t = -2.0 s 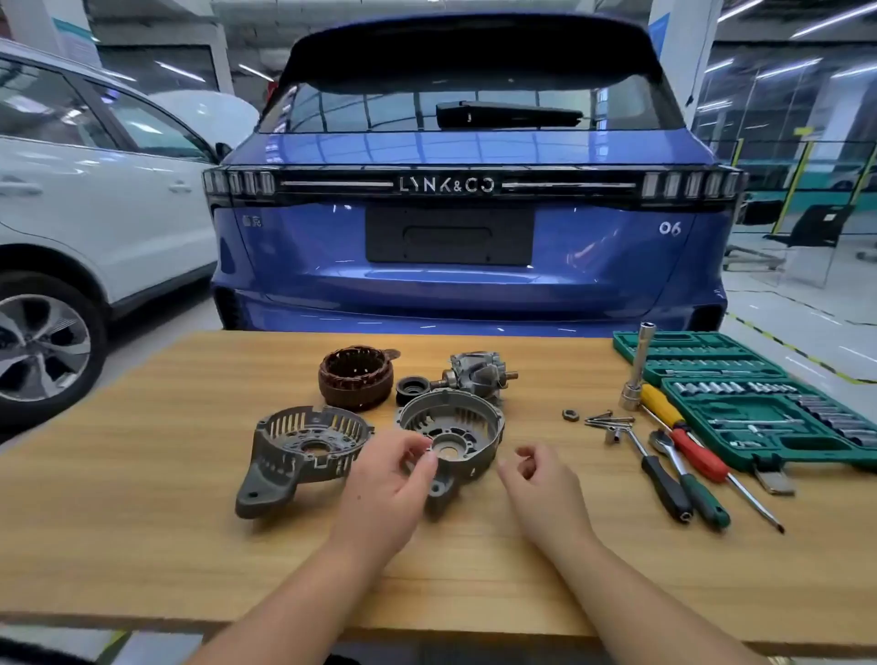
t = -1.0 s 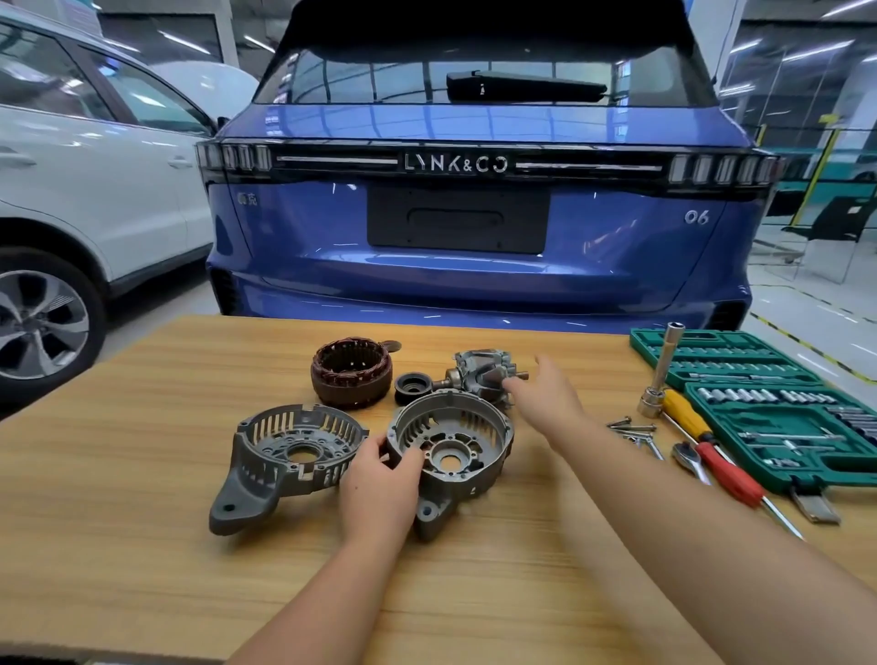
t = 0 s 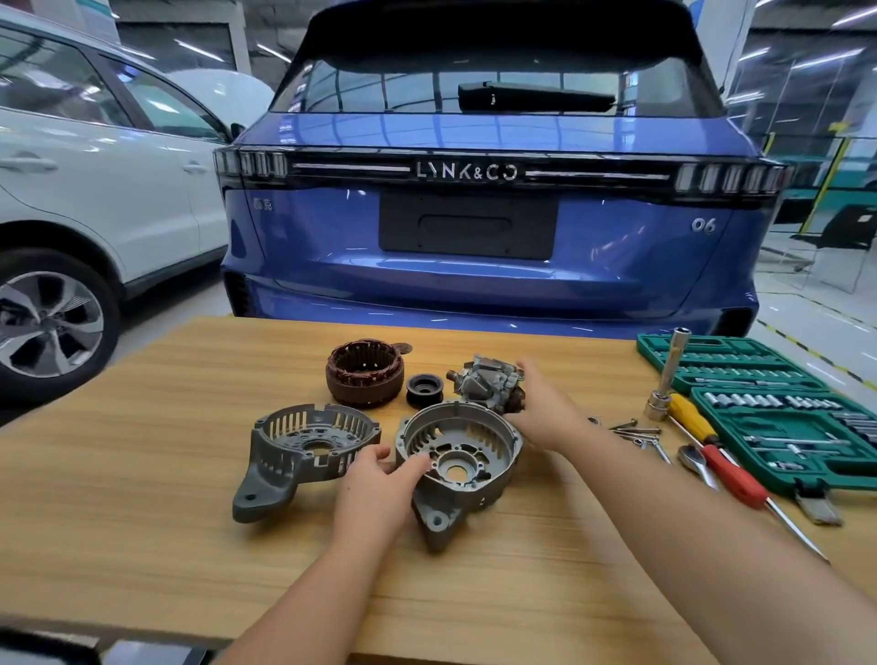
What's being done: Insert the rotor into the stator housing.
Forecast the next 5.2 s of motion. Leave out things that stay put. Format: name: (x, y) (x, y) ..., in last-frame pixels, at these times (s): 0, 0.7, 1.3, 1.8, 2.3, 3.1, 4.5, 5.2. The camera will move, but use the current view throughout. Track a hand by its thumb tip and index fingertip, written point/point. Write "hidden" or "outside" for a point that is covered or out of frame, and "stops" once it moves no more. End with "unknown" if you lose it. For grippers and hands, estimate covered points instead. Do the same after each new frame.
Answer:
gray alternator housing with triangular lugs: (458, 457) (456, 465) (454, 475) (449, 480) (463, 493) (469, 507) (463, 516) (467, 514)
metal rotor with fan and shaft: (489, 384) (515, 407) (551, 431) (560, 412) (489, 433) (465, 463) (460, 471) (473, 468)
left hand: (423, 448)/(391, 440) (420, 460)/(410, 463) (429, 466)/(410, 475) (418, 458)/(398, 471) (423, 453)/(423, 485) (412, 462)/(424, 484) (400, 472)/(381, 474) (464, 438)/(431, 456)
right hand: (492, 419)/(512, 359) (546, 425)/(558, 444) (573, 394)/(597, 421) (582, 352)/(590, 359) (502, 355)/(532, 378) (465, 386)/(498, 409) (465, 388)/(464, 422) (479, 419)/(470, 453)

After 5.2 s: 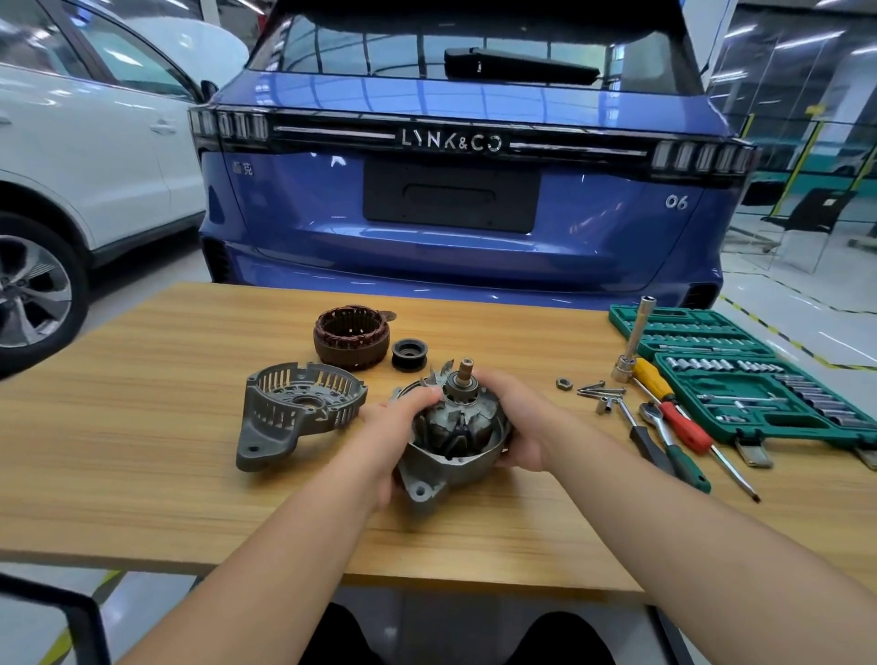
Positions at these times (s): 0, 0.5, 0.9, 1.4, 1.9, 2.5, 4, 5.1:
gray alternator housing with triangular lugs: (449, 459) (454, 464) (455, 463) (453, 471) (465, 477) (476, 458) (455, 462) (467, 455)
left hand: (448, 390)/(417, 411) (439, 393)/(431, 416) (436, 388)/(442, 419) (440, 397)/(442, 432) (449, 409)/(449, 436) (448, 401)/(446, 405) (437, 416)/(422, 404) (439, 373)/(422, 390)
right hand: (462, 376)/(453, 407) (463, 385)/(459, 406) (460, 388)/(457, 405) (463, 402)/(464, 422) (472, 409)/(469, 424) (483, 407)/(475, 410) (456, 405)/(448, 394) (496, 401)/(485, 386)

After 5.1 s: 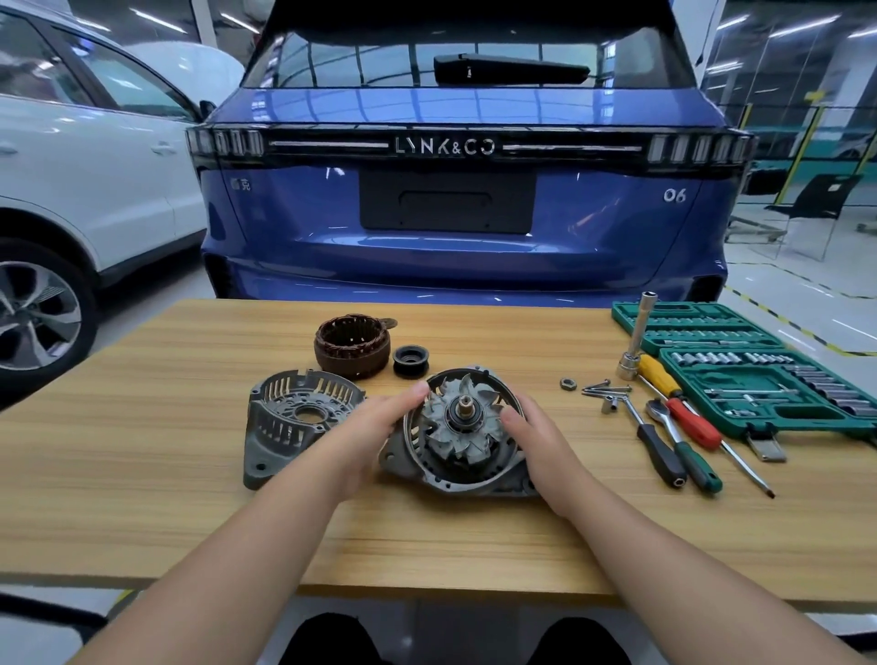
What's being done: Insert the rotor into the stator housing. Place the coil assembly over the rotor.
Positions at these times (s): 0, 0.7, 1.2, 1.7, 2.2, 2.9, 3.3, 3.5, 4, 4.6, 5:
gray alternator housing with triangular lugs: (462, 462) (473, 440) (473, 447) (464, 486) stops
copper stator coil ring: (352, 346) (359, 344) (369, 334) (426, 302) (463, 381) (471, 410) (455, 411) (452, 410) (462, 420) (462, 430) (462, 431)
left hand: (437, 379)/(422, 397) (360, 368)/(336, 338) (379, 343)/(351, 338) (431, 354)/(401, 339) (407, 329)/(426, 324) (418, 362)/(436, 348) (401, 368)/(422, 355) (402, 367)/(423, 356) (414, 380)/(434, 370) (429, 366)/(436, 404) (432, 358)/(435, 398)
right hand: (496, 404)/(485, 390) (506, 408)/(488, 404) (511, 406)/(492, 408) (548, 326)/(529, 341) (504, 330)/(490, 314) (518, 371)/(496, 362) (503, 370)/(483, 362) (501, 365)/(482, 358) (510, 378)/(490, 371) (492, 365)/(474, 402) (490, 364)/(480, 414)

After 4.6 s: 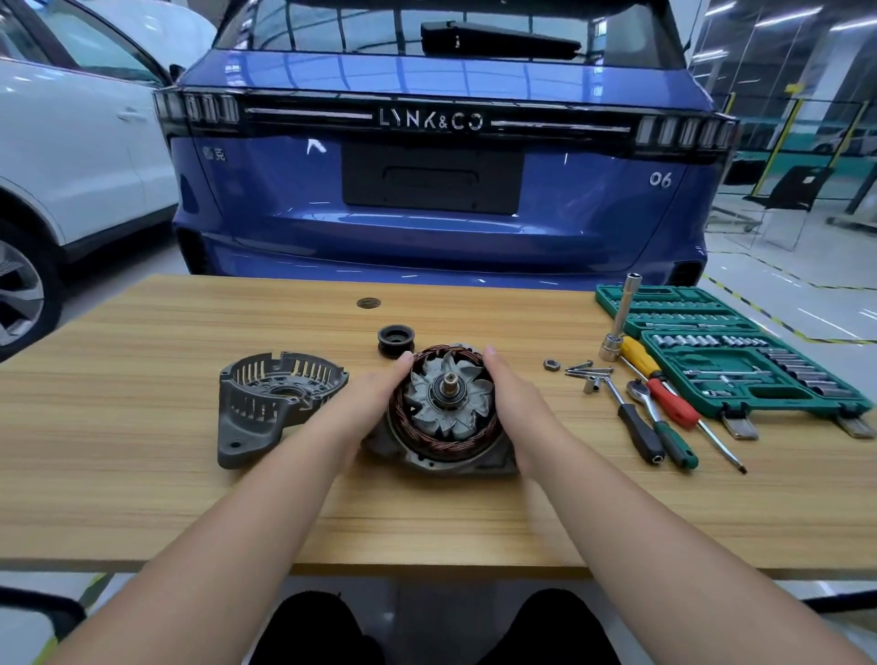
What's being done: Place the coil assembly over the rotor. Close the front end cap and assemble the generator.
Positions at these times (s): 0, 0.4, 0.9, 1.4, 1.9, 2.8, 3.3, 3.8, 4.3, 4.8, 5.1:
gray vented end cap with mounting arm: (277, 396) (277, 396) (277, 396) (277, 396) (277, 396) (286, 388) (287, 385) (280, 329) (415, 333) (440, 382) (443, 388)
left hand: (414, 344)/(420, 382) (416, 336)/(419, 378) (429, 395)/(413, 382) (427, 395)/(401, 384) (402, 382)/(397, 397) (309, 448)/(305, 436) (315, 435)/(311, 421) (289, 340)/(286, 350) (357, 288)/(403, 304) (349, 295)/(412, 339) (391, 344)/(411, 336)
right hand: (478, 343)/(459, 381) (475, 343)/(465, 393) (466, 406)/(462, 381) (462, 403)/(474, 376) (514, 386)/(496, 397) (497, 395)/(490, 407) (493, 399)/(485, 403) (493, 396)/(495, 401) (470, 296)/(482, 301) (480, 323)/(474, 332) (490, 322)/(486, 330)

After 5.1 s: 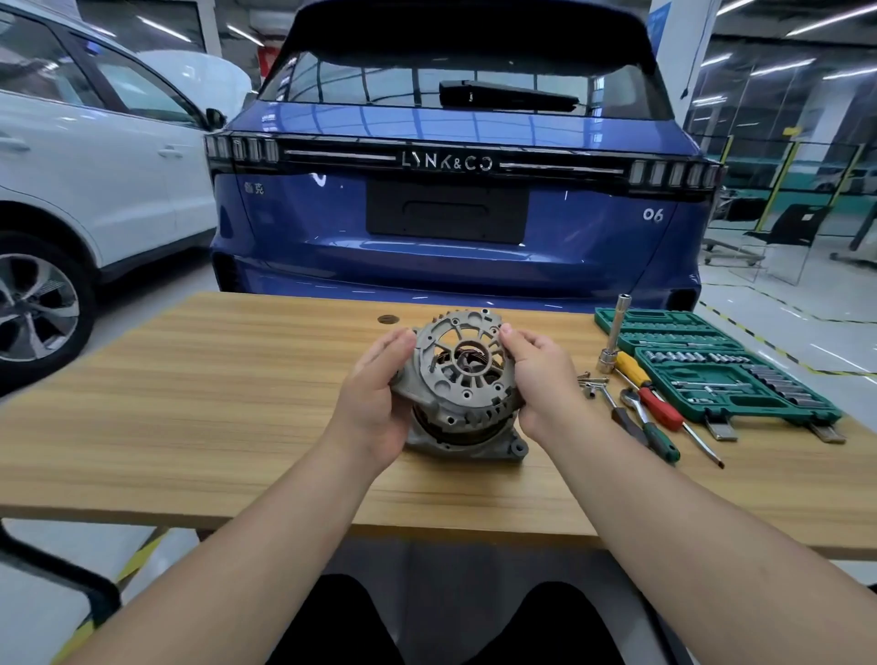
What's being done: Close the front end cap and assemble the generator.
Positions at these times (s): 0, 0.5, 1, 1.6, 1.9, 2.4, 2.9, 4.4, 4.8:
gray vented end cap with mounting arm: (462, 369) (453, 387) (452, 388) (447, 388) (453, 388) (454, 389) (456, 389) (463, 394) (464, 397)
left hand: (421, 336)/(434, 335) (411, 367)/(420, 354) (406, 358)/(412, 364) (421, 389)/(407, 374) (421, 384)/(412, 375) (422, 384)/(420, 357) (410, 370)/(431, 369) (414, 374)/(451, 380) (398, 372)/(448, 383)
right hand: (498, 327)/(495, 334) (489, 358)/(502, 344) (487, 360)/(504, 344) (478, 354)/(488, 344) (481, 355)/(491, 348) (475, 362)/(492, 337) (508, 340)/(469, 368) (476, 425)/(487, 345) (490, 393)/(499, 351)

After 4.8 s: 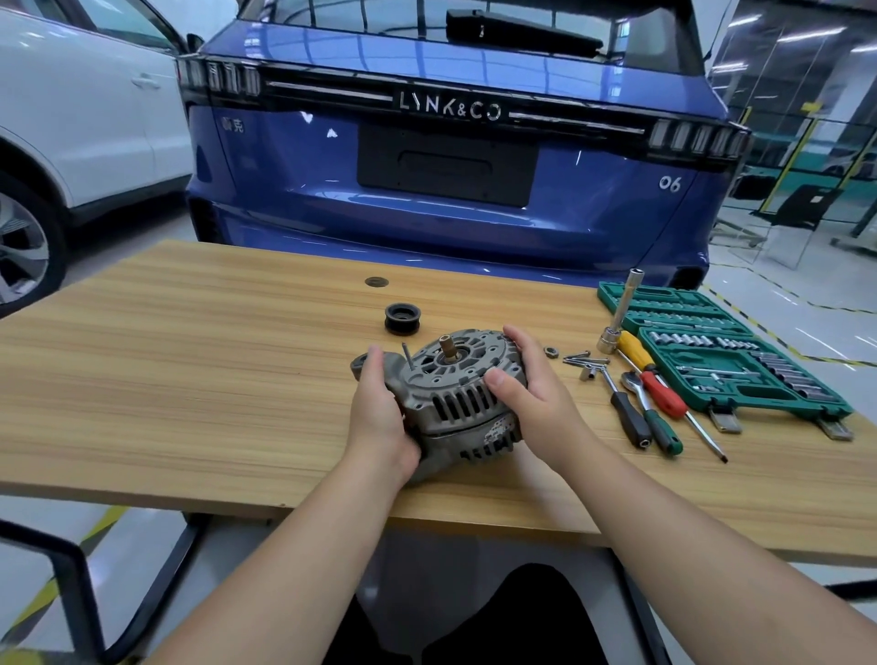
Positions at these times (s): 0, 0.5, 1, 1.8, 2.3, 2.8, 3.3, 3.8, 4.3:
gray alternator housing with triangular lugs: (466, 446) (463, 446) (474, 446) (454, 445) (445, 444) (481, 306) (466, 316) (495, 344) (509, 385)
metal rotor with fan and shaft: (449, 351) (448, 353) (449, 355) (498, 381) (498, 383) (474, 408) (468, 418) (488, 437) (507, 345)
gray vented end cap with mounting arm: (455, 378) (453, 379) (456, 382) (485, 393) (488, 393) (472, 387) (460, 378) (488, 400) (499, 441)
left hand: (382, 344)/(438, 359) (406, 368)/(438, 382) (413, 385)/(435, 392) (441, 327)/(457, 362) (466, 371)/(455, 383) (435, 392)/(448, 328) (431, 407)/(435, 313) (471, 428)/(467, 335) (467, 460)/(485, 368)
right hand: (486, 375)/(497, 326) (492, 365)/(491, 333) (475, 347)/(477, 372) (523, 397)/(528, 368) (517, 393)/(497, 382) (497, 411)/(492, 320) (488, 418)/(480, 311) (505, 430)/(513, 329) (519, 455)/(545, 362)

